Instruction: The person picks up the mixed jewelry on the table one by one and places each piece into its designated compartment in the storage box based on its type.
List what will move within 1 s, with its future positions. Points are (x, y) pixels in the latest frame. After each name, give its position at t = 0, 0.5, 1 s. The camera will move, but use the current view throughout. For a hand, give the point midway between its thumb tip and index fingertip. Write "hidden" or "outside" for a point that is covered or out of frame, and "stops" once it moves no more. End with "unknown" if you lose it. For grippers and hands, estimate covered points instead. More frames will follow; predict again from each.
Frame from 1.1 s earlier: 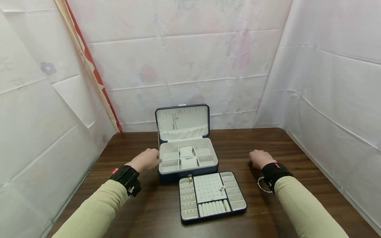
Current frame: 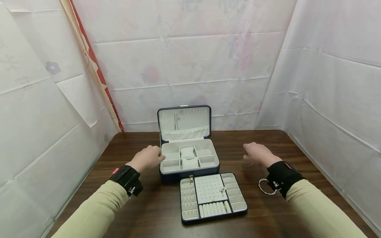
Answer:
left hand: (157, 161) (172, 155) unknown

